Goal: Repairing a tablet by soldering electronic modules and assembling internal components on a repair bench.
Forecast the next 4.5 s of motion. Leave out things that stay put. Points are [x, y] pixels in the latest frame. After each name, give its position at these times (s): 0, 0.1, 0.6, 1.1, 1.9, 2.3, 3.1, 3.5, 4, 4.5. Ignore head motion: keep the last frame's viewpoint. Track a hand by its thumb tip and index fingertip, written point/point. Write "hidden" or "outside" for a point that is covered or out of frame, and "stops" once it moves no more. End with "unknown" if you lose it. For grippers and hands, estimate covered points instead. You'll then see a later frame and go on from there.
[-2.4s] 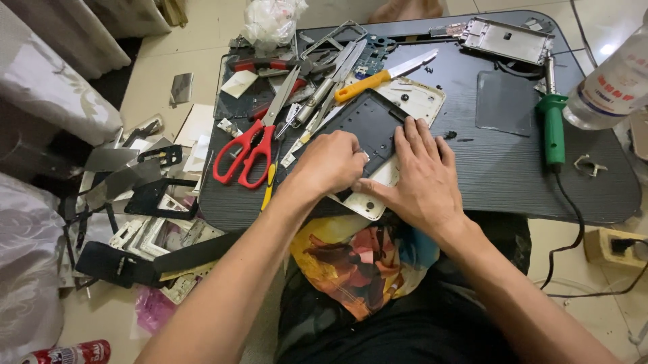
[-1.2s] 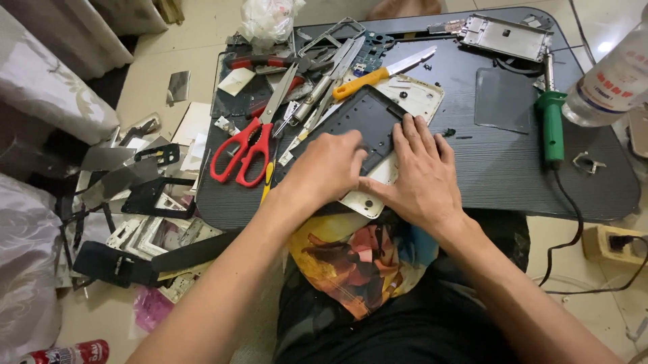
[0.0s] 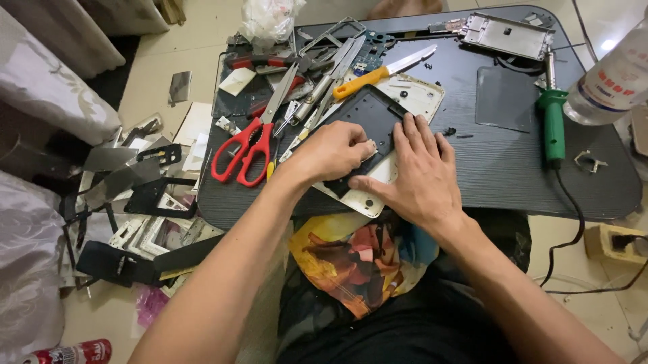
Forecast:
black plastic device casing: [362, 121] [364, 120] [360, 119] [360, 119] [359, 120] [359, 120] [354, 135] [355, 133] [356, 129] [355, 127]
small white wipe: [372, 146] [368, 139] [366, 143] [365, 140] hidden hidden [329, 140] [347, 154] stops
left hand: [367, 144]/[362, 155] [366, 141]/[360, 148] [364, 143]/[360, 151] [363, 140]/[357, 149] [365, 149]/[363, 156] [364, 147]/[361, 158] [327, 146]/[330, 154] [342, 154]/[338, 163] [348, 150]/[345, 161] [346, 159]/[342, 167]
right hand: [349, 179]/[397, 127] [348, 179]/[397, 126] [351, 182]/[395, 127] [349, 179]/[396, 126] [347, 180]/[390, 132] [347, 180]/[388, 134] [348, 180]/[372, 142] [345, 185]/[380, 132] stops

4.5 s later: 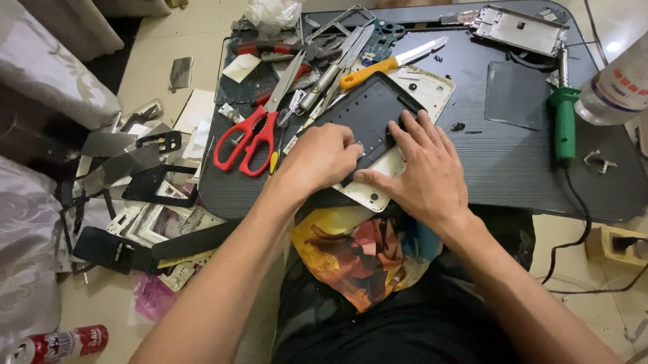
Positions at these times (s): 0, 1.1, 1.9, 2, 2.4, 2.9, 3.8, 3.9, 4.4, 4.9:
black plastic device casing: [364, 119] [360, 121] [362, 123] [364, 125] [365, 127] [365, 126] [365, 124] [364, 124] [364, 124] [382, 126]
small white wipe: [359, 148] [349, 158] [343, 156] [334, 149] [337, 156] [341, 164] [341, 164] hidden hidden hidden
left hand: [354, 152]/[350, 160] [344, 161]/[340, 175] [338, 160]/[336, 171] [330, 158]/[331, 166] [339, 165]/[331, 175] [339, 166]/[333, 175] [337, 166]/[331, 179] [340, 169]/[333, 181] [343, 173]/[341, 175] [319, 148]/[316, 158]
right hand: [355, 174]/[392, 123] [356, 172]/[392, 121] [355, 173]/[394, 122] [357, 169]/[394, 123] [364, 164]/[397, 127] [362, 162]/[396, 125] [362, 160]/[397, 124] [362, 160]/[397, 124] [362, 160]/[395, 125] [399, 147]/[428, 109]

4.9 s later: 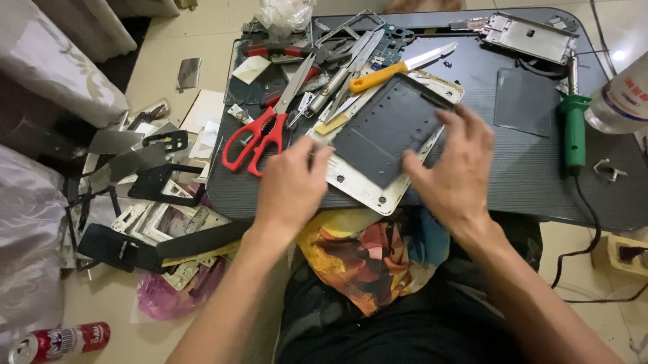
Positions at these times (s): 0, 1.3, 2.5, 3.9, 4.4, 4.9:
black plastic device casing: [391, 129] [401, 142] [395, 138] [398, 159] stops
small yellow sandpaper piece: [330, 124] [330, 124] hidden [346, 131] hidden hidden
left hand: [329, 151]/[325, 160] [315, 126]/[314, 126] [324, 141]/[325, 134] [353, 140]/[347, 128] [375, 139]/[378, 134] [362, 134]/[366, 136]
right hand: [408, 151]/[438, 113] [448, 144]/[444, 134] [458, 138]/[452, 131] [432, 148]/[440, 138] [434, 149]/[443, 148] [433, 148]/[445, 145]

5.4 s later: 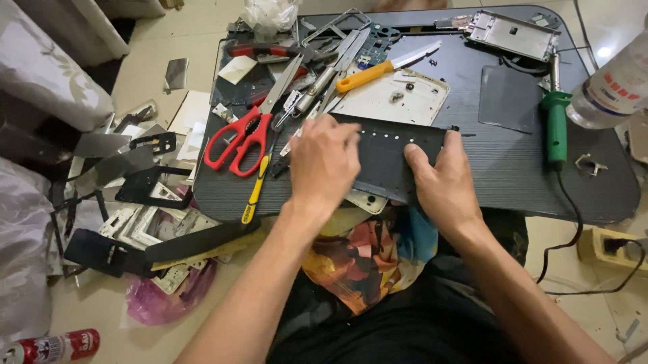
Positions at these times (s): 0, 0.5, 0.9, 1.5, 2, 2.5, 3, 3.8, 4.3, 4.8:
small yellow sandpaper piece: hidden hidden [335, 125] [355, 132] [365, 132] [378, 138] [374, 136] [368, 134] [363, 138] [363, 137]
left hand: [352, 135]/[356, 134] [340, 140]/[345, 134] [328, 133]/[335, 131] [345, 134]/[354, 137] [353, 134]/[358, 133] [375, 151]/[381, 148] [356, 140]/[362, 140] [361, 139]/[366, 135] [359, 146]/[362, 139] [360, 146]/[362, 139]
right hand: [418, 146]/[430, 145] [412, 149]/[429, 147] [410, 149]/[427, 149] [408, 150]/[425, 148] [408, 147]/[427, 149] [411, 148]/[429, 146] [409, 147]/[428, 146] [418, 150]/[437, 152] [554, 142]/[575, 149] [548, 137]/[583, 116]

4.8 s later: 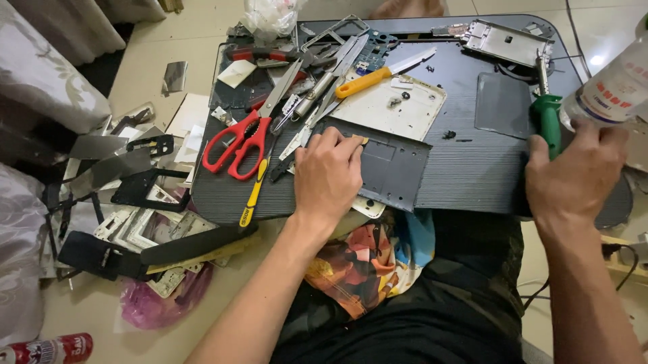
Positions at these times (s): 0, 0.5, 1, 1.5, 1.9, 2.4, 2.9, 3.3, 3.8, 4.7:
black plastic device casing: [377, 166] [376, 165] [380, 160] [372, 154] [378, 158] [380, 158] [378, 158] [373, 157] [366, 143] [364, 156]
small yellow sandpaper piece: [361, 140] [364, 138] [375, 139] [344, 116] [361, 127] [368, 130] [369, 137] [355, 131] [390, 149] [387, 156]
left hand: [358, 148]/[360, 141] [358, 149]/[361, 136] [360, 140]/[364, 141] [337, 123]/[335, 117] [349, 132]/[352, 134] [363, 136]/[369, 134] [357, 140]/[360, 140] [349, 139]/[349, 135] [379, 157]/[384, 151] [291, 113]/[299, 123]
right hand: [544, 140]/[578, 120] [370, 213]/[410, 130] [367, 202]/[422, 119] [371, 202]/[428, 117] [370, 205]/[428, 118] [371, 202]/[427, 118] [369, 204]/[424, 118] [368, 204]/[422, 119] [375, 201]/[418, 119] [371, 203]/[416, 122]

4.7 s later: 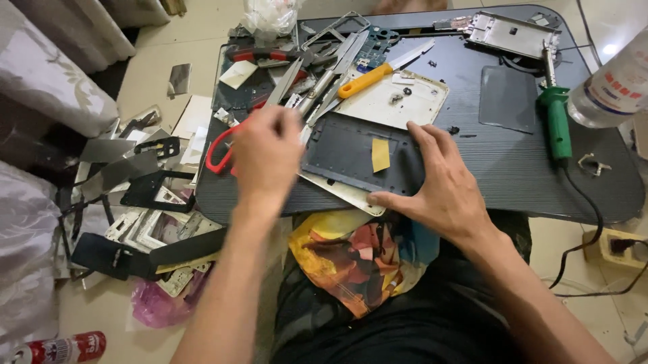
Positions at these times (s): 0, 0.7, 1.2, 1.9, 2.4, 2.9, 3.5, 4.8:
black plastic device casing: [362, 156] [372, 158] [374, 153] [370, 157] [377, 156] [394, 163] [368, 154] [378, 155]
small yellow sandpaper piece: [381, 155] [381, 155] [381, 155] [381, 155] [381, 155] [393, 143] [416, 140] hidden
left hand: [288, 114]/[296, 123] [243, 155]/[230, 130] [254, 155]/[238, 131] [289, 133]/[292, 130] [364, 168]/[355, 154] [389, 152]/[383, 151] [405, 145]/[409, 150] [349, 172]/[348, 175]
right hand: [370, 203]/[414, 121] [423, 150]/[438, 136] [438, 138]/[445, 131] [428, 132]/[432, 123] [424, 149]/[440, 135] [424, 151]/[438, 140] [432, 146]/[436, 141] [435, 144]/[441, 139]

